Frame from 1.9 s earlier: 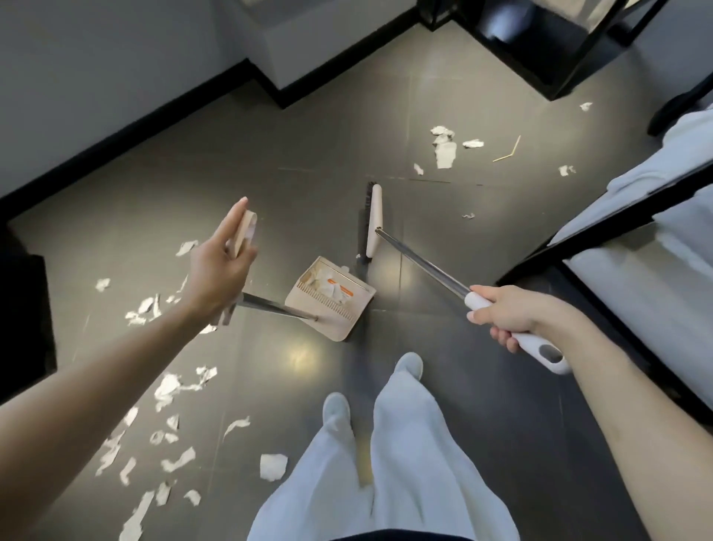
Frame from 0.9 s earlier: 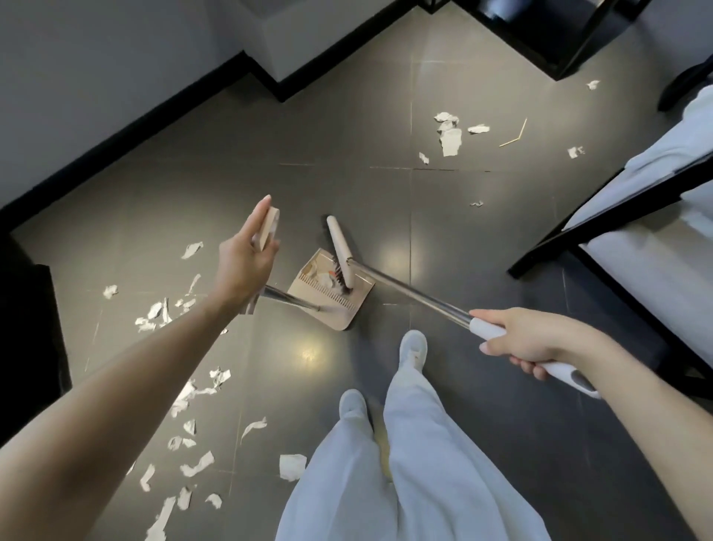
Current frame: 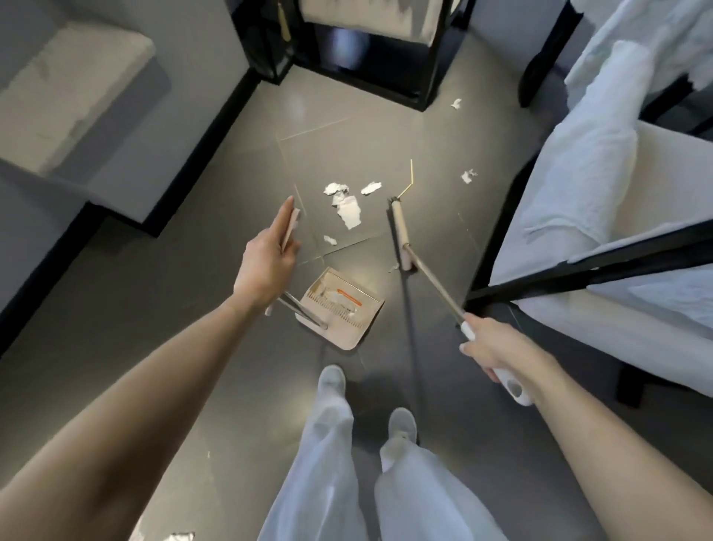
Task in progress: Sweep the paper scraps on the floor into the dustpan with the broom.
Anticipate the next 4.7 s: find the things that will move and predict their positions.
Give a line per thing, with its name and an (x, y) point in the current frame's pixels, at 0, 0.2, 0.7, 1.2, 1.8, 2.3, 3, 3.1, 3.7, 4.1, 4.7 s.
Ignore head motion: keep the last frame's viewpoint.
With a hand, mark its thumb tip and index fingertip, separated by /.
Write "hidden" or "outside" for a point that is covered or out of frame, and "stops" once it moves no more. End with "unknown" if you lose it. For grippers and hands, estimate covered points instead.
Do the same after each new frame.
long-handled broom: (440, 290) (397, 302) (386, 208) (379, 134) (395, 151) (454, 91) (443, 77) (431, 74) (484, 28) outside outside
beige long-handled dustpan: (338, 310) (324, 286) (296, 240) (302, 180) (320, 157) (354, 89) (378, 39) (380, 36) (410, 10) outside outside
left hand: (294, 240)/(289, 195) (293, 220)/(287, 177) (243, 194)/(229, 148) (247, 145)/(229, 102) (267, 105)/(253, 61) (316, 41)/outside outside outside outside outside outside
right hand: (469, 343)/(468, 322) (429, 358)/(428, 327) (410, 245)/(415, 222) (416, 162)/(406, 157) (449, 169)/(432, 154) (481, 129)/(484, 111) (455, 99)/(464, 97) (443, 98)/(451, 94) (500, 51)/(509, 49) outside outside

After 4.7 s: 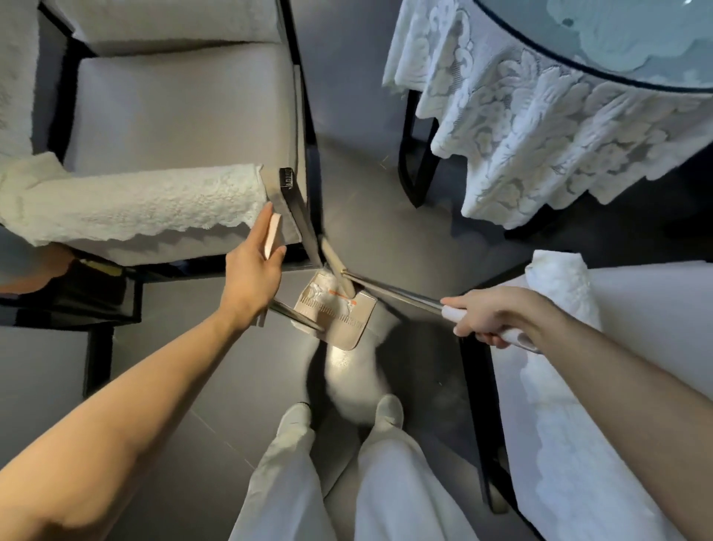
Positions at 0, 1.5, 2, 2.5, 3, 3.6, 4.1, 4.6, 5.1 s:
long-handled broom: (401, 294) outside outside outside outside outside hidden hidden hidden
beige long-handled dustpan: (333, 311) (331, 531) outside outside outside outside outside hidden hidden
left hand: (280, 247)/(266, 199) (378, 446)/(426, 435) outside outside unknown
right hand: (461, 326)/(440, 296) outside outside outside outside outside unknown

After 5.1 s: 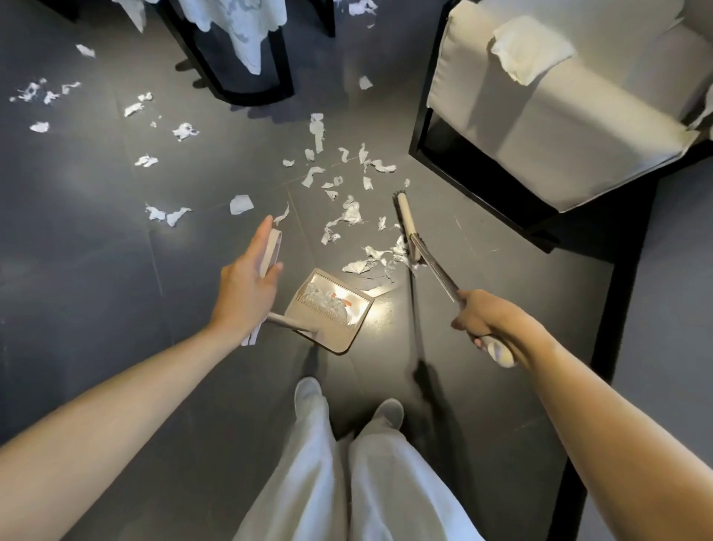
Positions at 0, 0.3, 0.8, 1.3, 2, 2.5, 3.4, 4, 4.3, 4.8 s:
long-handled broom: (441, 274) (380, 280) (343, 268) (339, 186) (401, 151) (410, 177) (368, 71) (356, 96) (354, 84) (323, 44)
beige long-handled dustpan: (328, 312) (307, 294) (274, 275) (274, 221) (314, 194) (329, 180) (282, 135) (284, 101) (287, 103) (267, 98)
left hand: (276, 261)/(268, 213) (267, 232)/(262, 189) (229, 215)/(214, 172) (226, 169)/(208, 126) (263, 150)/(253, 109) (282, 133)/(270, 89) (232, 101)/(209, 58) (227, 85)/(202, 45) (233, 90)/(206, 48) (202, 104)/(171, 53)
right hand: (461, 321)/(461, 310) (397, 332)/(400, 304) (370, 336)/(375, 291) (385, 228)/(371, 212) (453, 194)/(435, 168) (448, 221)/(434, 211) (411, 107)/(400, 105) (400, 121)/(384, 111) (419, 96)/(393, 93) (356, 62)/(350, 60)

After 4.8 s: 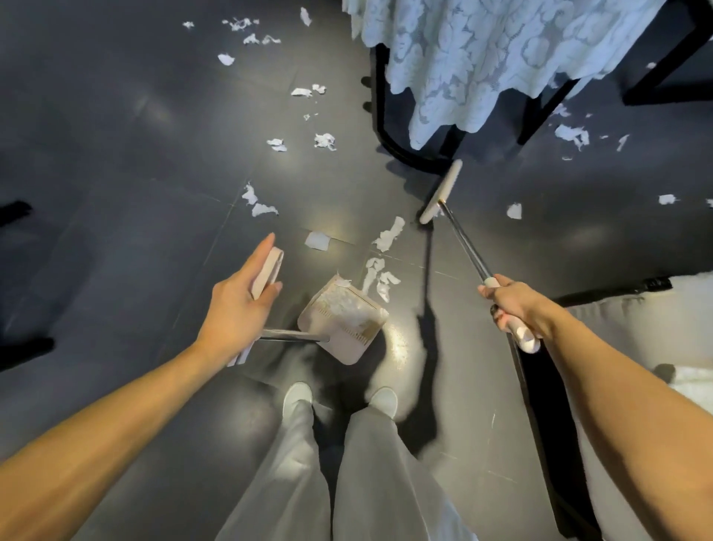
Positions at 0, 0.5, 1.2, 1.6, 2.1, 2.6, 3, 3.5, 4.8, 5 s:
long-handled broom: (468, 247) (401, 311) (347, 342) (300, 345) (271, 257) (296, 289) (453, 224) (608, 153) (289, 137) (236, 119)
beige long-handled dustpan: (341, 321) (297, 322) (234, 322) (208, 315) (186, 306) (199, 279) (337, 211) (458, 161) (236, 164) (187, 165)
left hand: (276, 279)/(274, 231) (253, 276)/(250, 231) (210, 261)/(210, 216) (186, 264)/(186, 218) (138, 242)/(128, 197) (167, 222)/(154, 172) (299, 154)/(299, 104) (417, 92)/(421, 46) (190, 118)/(174, 72) (134, 133)/(109, 89)
right hand: (487, 291)/(482, 285) (454, 376)/(441, 345) (363, 428)/(362, 383) (342, 444)/(339, 385) (302, 320)/(302, 299) (347, 346)/(338, 310) (510, 290)/(499, 255) (643, 203)/(624, 198) (326, 167)/(322, 152) (275, 140)/(271, 124)

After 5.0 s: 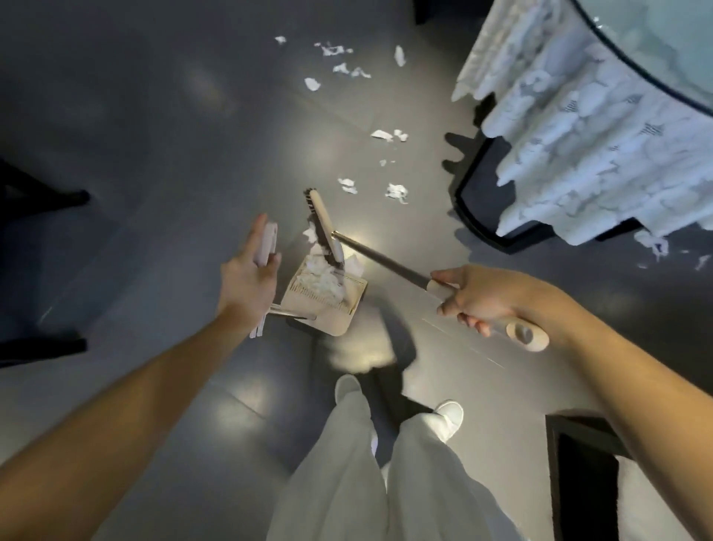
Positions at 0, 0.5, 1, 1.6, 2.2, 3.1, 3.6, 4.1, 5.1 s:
long-handled broom: (390, 263) (329, 235) (364, 251) (355, 302) (353, 260) (328, 232) (392, 98) (388, 86) (370, 35)
beige long-handled dustpan: (323, 296) (273, 283) (279, 284) (301, 304) (294, 294) (278, 238) (323, 118) (283, 89) (283, 50)
left hand: (274, 250)/(266, 209) (210, 223)/(192, 186) (214, 230)/(204, 189) (241, 234)/(225, 192) (213, 236)/(194, 198) (217, 180)/(199, 136) (272, 57)/(261, 10) (252, 20)/outside outside
right hand: (438, 310)/(424, 272) (389, 268)/(378, 262) (429, 297)/(423, 289) (394, 351)/(390, 345) (406, 301)/(404, 295) (379, 266)/(375, 262) (428, 138)/(425, 141) (400, 126)/(404, 129) (375, 72)/(379, 73)

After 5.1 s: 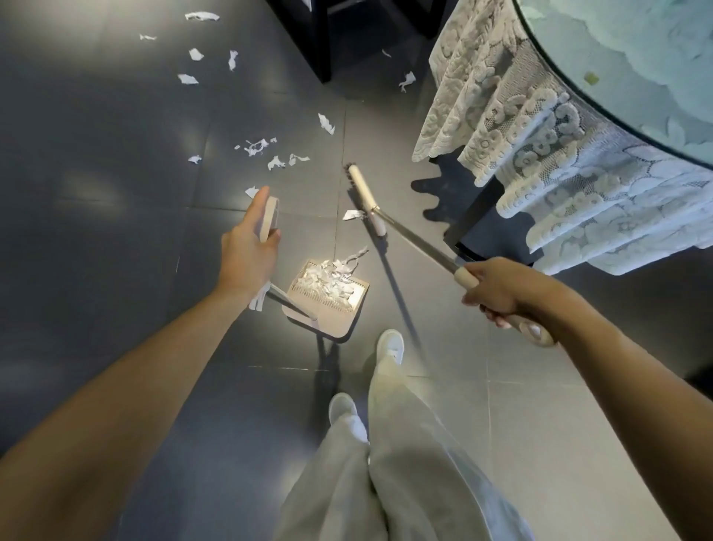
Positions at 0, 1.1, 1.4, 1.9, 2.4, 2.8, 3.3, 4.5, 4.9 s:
long-handled broom: (423, 245) (405, 310) (474, 400) outside outside outside outside outside outside
beige long-handled dustpan: (325, 300) (348, 290) (412, 355) outside outside outside outside outside outside
left hand: (275, 228)/(265, 185) (330, 223)/(335, 177) (415, 280)/(438, 232) outside outside outside outside outside outside
right hand: (463, 297)/(457, 285) (445, 369)/(440, 355) (507, 491)/(504, 471) outside outside outside outside outside outside

